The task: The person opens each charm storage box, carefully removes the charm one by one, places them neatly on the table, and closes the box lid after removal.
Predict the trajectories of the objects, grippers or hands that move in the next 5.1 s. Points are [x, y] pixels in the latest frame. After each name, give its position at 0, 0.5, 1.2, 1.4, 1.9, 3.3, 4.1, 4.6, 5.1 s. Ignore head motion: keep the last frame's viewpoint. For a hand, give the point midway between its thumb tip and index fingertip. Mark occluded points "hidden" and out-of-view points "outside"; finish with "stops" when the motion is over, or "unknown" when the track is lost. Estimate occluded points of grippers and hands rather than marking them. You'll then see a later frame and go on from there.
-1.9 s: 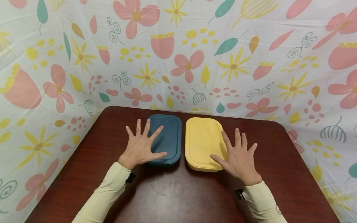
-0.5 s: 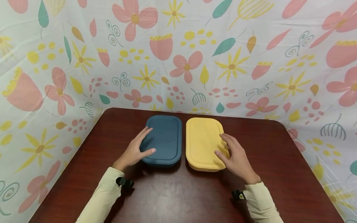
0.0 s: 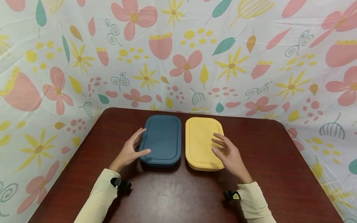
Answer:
right hand: [218, 141] [207, 141] [188, 146] [186, 147] [179, 149] [175, 151] stops

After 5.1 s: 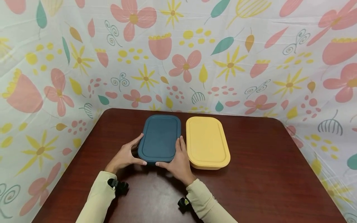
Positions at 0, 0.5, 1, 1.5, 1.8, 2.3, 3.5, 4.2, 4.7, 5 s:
dark blue box lid: [161, 138] [161, 138] [161, 136] [162, 134] [161, 131] [159, 125] [155, 114] [149, 129] [142, 136] [138, 139]
left hand: [151, 147] [151, 146] [151, 144] [152, 140] [151, 137] [148, 128] [132, 112] [132, 116] [129, 125] [124, 132]
right hand: [173, 149] [173, 148] [174, 146] [177, 142] [179, 138] [182, 133] [188, 119] [176, 128] [165, 141] [160, 145]

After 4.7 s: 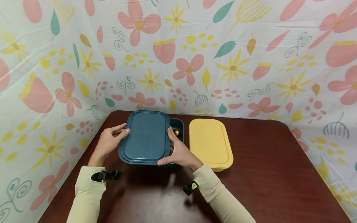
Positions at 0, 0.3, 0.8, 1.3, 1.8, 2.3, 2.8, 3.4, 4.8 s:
dark blue box lid: [146, 137] [142, 140] [132, 141] [123, 144] [120, 142] stops
left hand: [133, 126] [129, 132] [119, 145] [108, 153] [106, 153] [106, 154] [106, 155] [107, 155] [109, 156]
right hand: [168, 142] [163, 146] [154, 148] [144, 149] [137, 149] [134, 151] [132, 152] stops

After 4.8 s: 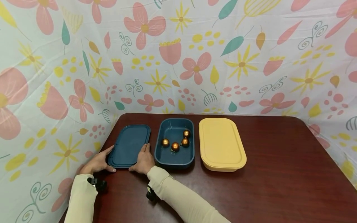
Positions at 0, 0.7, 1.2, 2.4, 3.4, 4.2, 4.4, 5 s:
left hand: [121, 158] [121, 157] [122, 147] [148, 139] [178, 144] [208, 152] [214, 156] [221, 157]
right hand: [143, 155] [143, 155] [137, 152] [151, 158] [184, 148] [228, 147] [233, 148] [238, 154]

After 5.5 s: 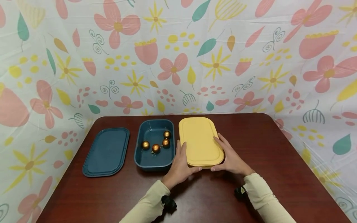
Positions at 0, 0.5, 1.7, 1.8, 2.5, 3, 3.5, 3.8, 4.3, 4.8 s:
yellow box lid: [201, 141] [201, 141] [202, 134] [202, 133] [207, 121] [214, 118] [216, 114] [212, 111] [206, 122] [208, 134]
left hand: [199, 154] [199, 153] [199, 142] [199, 140] [192, 124] [196, 120] [199, 118] [195, 116] [193, 115] [195, 120]
right hand: [218, 152] [220, 151] [223, 141] [223, 140] [231, 122] [241, 114] [248, 107] [245, 110] [236, 121] [230, 135]

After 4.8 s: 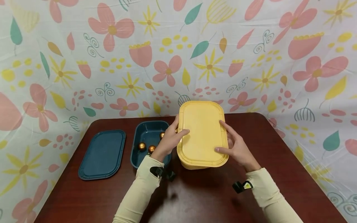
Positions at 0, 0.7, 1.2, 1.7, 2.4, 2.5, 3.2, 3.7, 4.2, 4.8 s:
yellow box lid: [202, 133] [221, 130] [240, 127] [240, 138] [239, 140] [239, 140] [237, 141] stops
left hand: [190, 120] [183, 125] [170, 134] [148, 140] [139, 144] [139, 145] [143, 151] [143, 153] stops
right hand: [224, 134] [242, 131] [259, 126] [257, 135] [256, 138] [255, 138] [255, 144] [252, 139] [230, 121] [179, 125]

